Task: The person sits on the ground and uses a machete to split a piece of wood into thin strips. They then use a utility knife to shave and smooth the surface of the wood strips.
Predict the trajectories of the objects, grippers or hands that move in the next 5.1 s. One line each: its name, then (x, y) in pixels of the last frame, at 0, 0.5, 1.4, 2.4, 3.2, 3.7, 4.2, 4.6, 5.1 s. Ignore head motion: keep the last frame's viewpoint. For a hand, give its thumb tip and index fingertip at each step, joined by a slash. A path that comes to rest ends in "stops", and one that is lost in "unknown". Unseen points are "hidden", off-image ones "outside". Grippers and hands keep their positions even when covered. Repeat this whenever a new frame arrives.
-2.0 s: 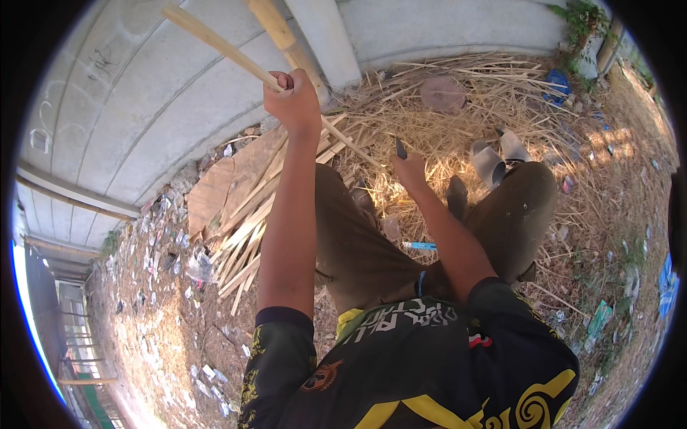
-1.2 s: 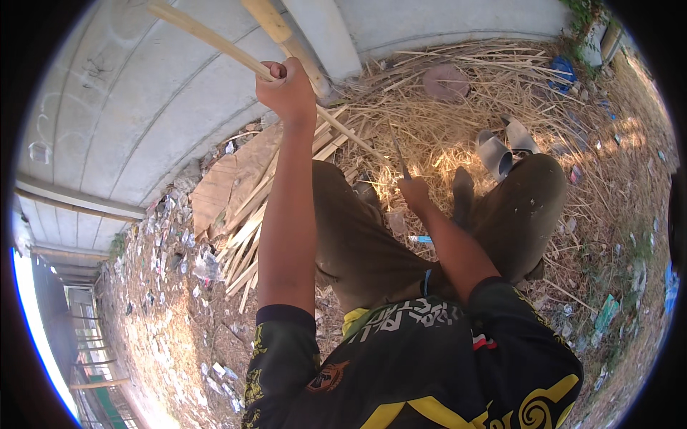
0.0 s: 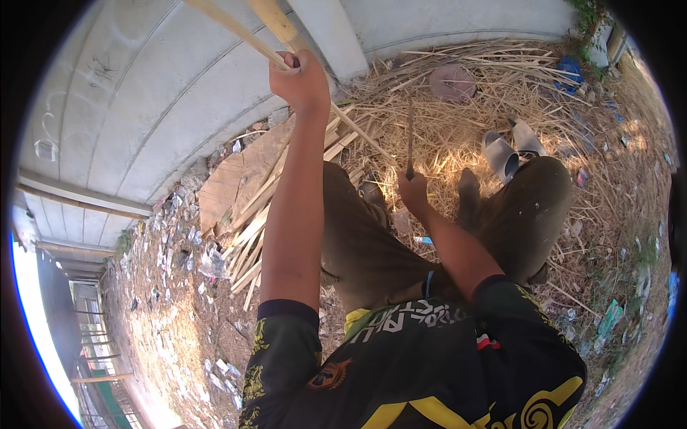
long bamboo strip: (336, 110) (322, 114) (315, 118) (284, 104) (278, 109) (306, 133) (411, 209) (428, 180) (452, 194)
machete: (410, 142) (404, 81) (413, 182) (429, 196) (417, 190) stops
blue utility knife: (424, 240) (424, 240) (424, 240) hidden (400, 197) (434, 102) (467, 131) (488, 152) (556, 162)
left hand: (301, 53)/(294, 61) (286, 65)/(278, 76) (281, 70)/(270, 77) (314, 109)/(315, 110) (303, 109)/(319, 115) (298, 107)/(325, 108) (415, 183)/(454, 182) (427, 180)/(454, 229) (424, 214)/(419, 198)
right hand: (399, 171)/(400, 181) (396, 126)/(401, 142) (420, 199)/(427, 196) (384, 178)/(390, 175) (400, 180)/(408, 180) (420, 71)/(412, 78) (484, 116)/(486, 126) (472, 139)/(490, 131) (539, 145)/(544, 144)

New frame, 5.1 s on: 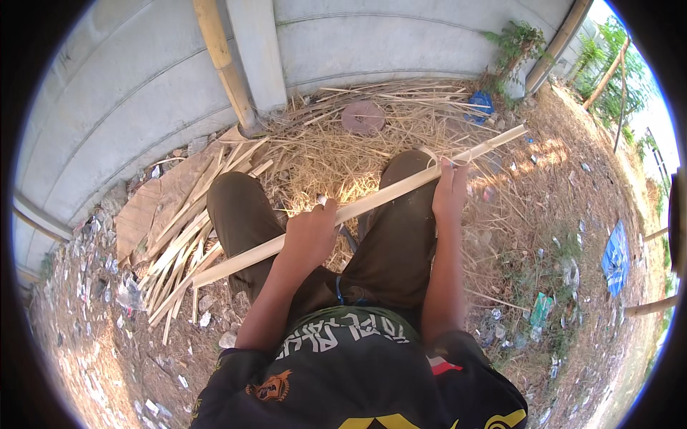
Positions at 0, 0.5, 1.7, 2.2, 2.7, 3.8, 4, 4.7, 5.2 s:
long bamboo strip: (360, 207) (401, 188) (384, 207) (385, 204) (381, 203) (374, 213) (362, 224) (331, 245) (329, 245)
blue utility knife: (455, 164) (432, 195) (423, 211) (417, 214) (420, 210) (411, 211) (414, 209) (420, 205) (425, 204)
left hand: (333, 227)/(328, 212) (391, 202)/(384, 189) (379, 219)/(368, 222) (376, 217)/(369, 216) (371, 220)/(358, 221) (325, 255)/(314, 257) (309, 272)/(298, 275) (244, 329)/(233, 329) (242, 321)/(234, 322)
right hand: (443, 160)/(449, 160) (431, 196)/(440, 194) (424, 217)/(432, 223) (420, 220)/(431, 231) (415, 219)/(428, 229) (402, 220)/(419, 232) (405, 219)/(419, 230) (413, 213)/(425, 227) (423, 210)/(428, 229)

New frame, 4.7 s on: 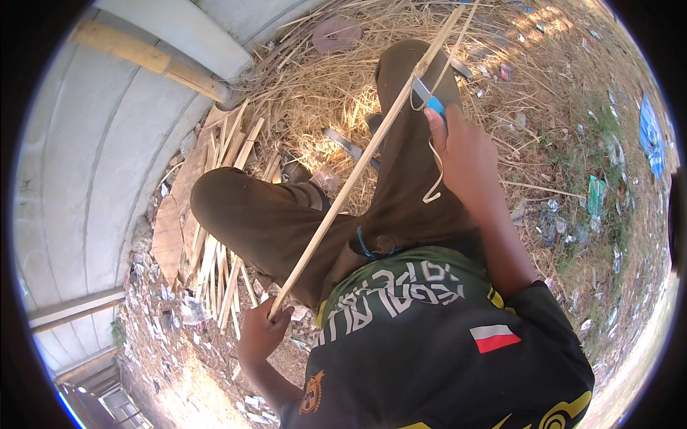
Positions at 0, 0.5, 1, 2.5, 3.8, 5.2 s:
long bamboo strip: (351, 181) (348, 182) (388, 143) (410, 136) (406, 136) (395, 146)
blue utility knife: (433, 103) (438, 100) (438, 113) (453, 121) (442, 132) (439, 128)
left hand: (290, 308)/(281, 312) (286, 301)/(280, 305) (356, 195)/(343, 189) (392, 163)/(380, 154) (389, 160)/(378, 151) (363, 189)/(351, 183)
right hand: (429, 115)/(449, 128) (440, 109)/(454, 129) (439, 124)/(459, 137) (450, 131)/(466, 148) (439, 141)/(462, 152) (437, 137)/(458, 151)

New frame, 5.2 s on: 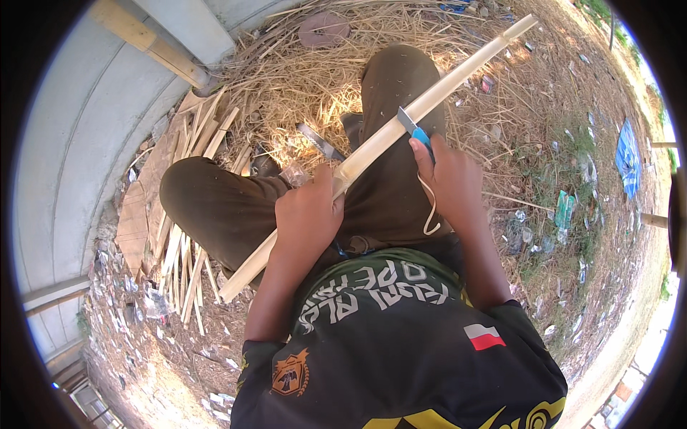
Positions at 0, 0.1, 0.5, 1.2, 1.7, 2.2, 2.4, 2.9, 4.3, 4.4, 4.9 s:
long bamboo strip: (372, 148) (372, 148) (366, 156) (345, 174) (327, 178) (327, 179) (340, 168) (355, 156) (329, 174) (326, 175) (348, 177)
blue utility knife: (419, 134) (417, 135) (417, 136) (417, 134) (423, 128) (425, 127) (421, 130) (428, 127) (424, 127) (425, 128) (434, 126)
left hand: (337, 189)/(325, 182) (336, 192)/(323, 184) (323, 208)/(310, 201) (275, 254)/(265, 259) (246, 277)/(238, 276) (242, 279)/(235, 276) (256, 261)/(248, 258) (279, 233)/(270, 231) (227, 296)/(222, 295) (221, 304)/(217, 302) (284, 270)/(270, 268)
right hand: (415, 143)/(435, 158) (413, 144)/(433, 158) (412, 146)/(433, 160) (412, 144)/(432, 157) (416, 139)/(436, 154) (419, 137)/(435, 153) (416, 140)/(436, 156) (421, 138)/(437, 157) (416, 136)/(432, 155) (417, 136)/(433, 155) (431, 131)/(441, 159)

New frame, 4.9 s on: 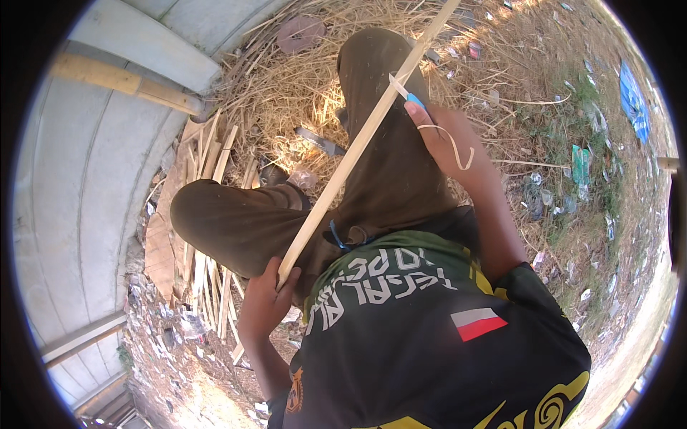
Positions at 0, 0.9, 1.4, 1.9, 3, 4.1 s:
long bamboo strip: (343, 171) (381, 111) (370, 122) (360, 142) (331, 186) (351, 149)
left hand: (296, 271)/(284, 272) (383, 141)/(367, 137) (366, 157)/(352, 153) (343, 193)/(335, 191) (279, 304)/(275, 298) (322, 198)/(313, 189)
right hand: (409, 106)/(430, 132) (405, 119)/(432, 136) (402, 120)/(429, 136) (401, 119)/(428, 135) (403, 113)/(425, 134) (410, 116)/(432, 133)

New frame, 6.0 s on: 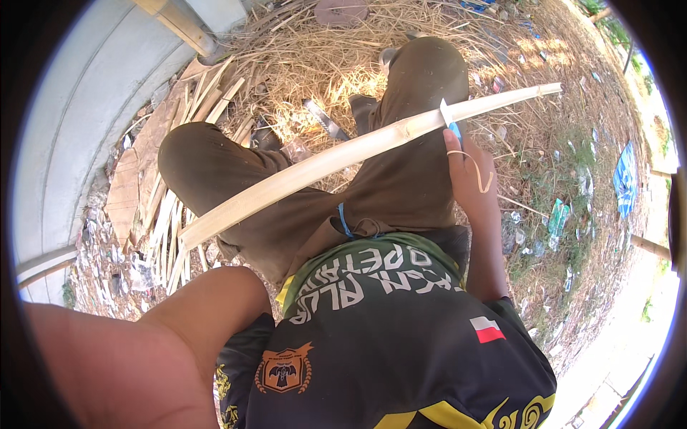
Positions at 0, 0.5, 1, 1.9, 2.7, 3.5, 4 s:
long bamboo strip: (376, 143) (376, 147) (384, 139) (417, 123) (407, 130) (385, 148) (356, 165)
blue utility knife: (453, 129) (453, 129) (451, 129) (445, 137) (433, 143) (445, 133) (443, 129)
right hand: (446, 136)/(456, 155) (448, 136)/(456, 156) (447, 136)/(455, 157) (440, 144)/(454, 161) (426, 150)/(445, 164) (435, 140)/(445, 158) (435, 137)/(443, 149)

